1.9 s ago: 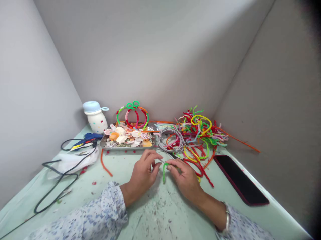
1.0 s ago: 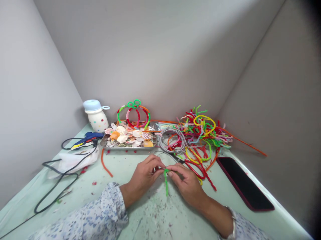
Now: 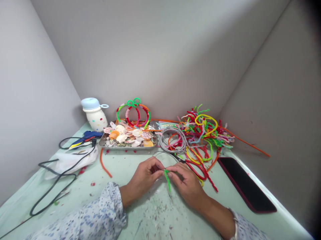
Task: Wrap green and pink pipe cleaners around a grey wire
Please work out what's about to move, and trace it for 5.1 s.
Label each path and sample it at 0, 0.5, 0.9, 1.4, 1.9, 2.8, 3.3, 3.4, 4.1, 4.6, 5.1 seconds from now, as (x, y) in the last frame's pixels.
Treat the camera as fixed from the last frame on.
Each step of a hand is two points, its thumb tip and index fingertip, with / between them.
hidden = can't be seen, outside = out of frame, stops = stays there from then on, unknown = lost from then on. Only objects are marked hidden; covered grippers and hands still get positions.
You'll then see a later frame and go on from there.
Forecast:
green pipe cleaner: (168, 178) (168, 177) (169, 177) (166, 169) (165, 168) (165, 168) (167, 166) (168, 166) (168, 166) (168, 170) (168, 169)

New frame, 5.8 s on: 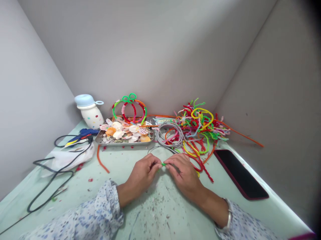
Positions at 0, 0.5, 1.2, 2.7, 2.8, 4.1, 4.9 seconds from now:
green pipe cleaner: (164, 165) (165, 158) (163, 165) (163, 165) (163, 165) (163, 166) (163, 163)
right hand: (168, 165)/(164, 165) (181, 156)/(178, 150) (169, 164)/(165, 162) stops

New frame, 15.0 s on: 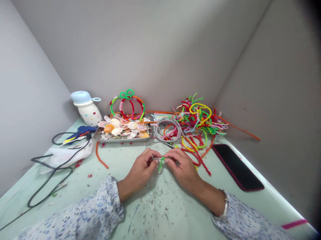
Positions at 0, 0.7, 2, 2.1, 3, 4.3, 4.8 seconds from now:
left hand: (159, 160)/(162, 159) (159, 161)/(160, 160) (163, 163)/(159, 163) (162, 163)/(159, 164) (162, 160)/(159, 164) (161, 158)/(157, 165) (160, 161)/(158, 156)

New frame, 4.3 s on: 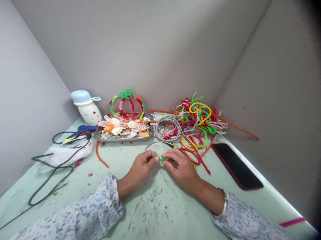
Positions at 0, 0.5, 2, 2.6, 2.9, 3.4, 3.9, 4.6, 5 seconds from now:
left hand: (160, 157)/(157, 164) (159, 160)/(158, 155) (159, 159)/(160, 159) (159, 158)/(160, 160) (159, 159)/(160, 160) (158, 159)/(160, 162) stops

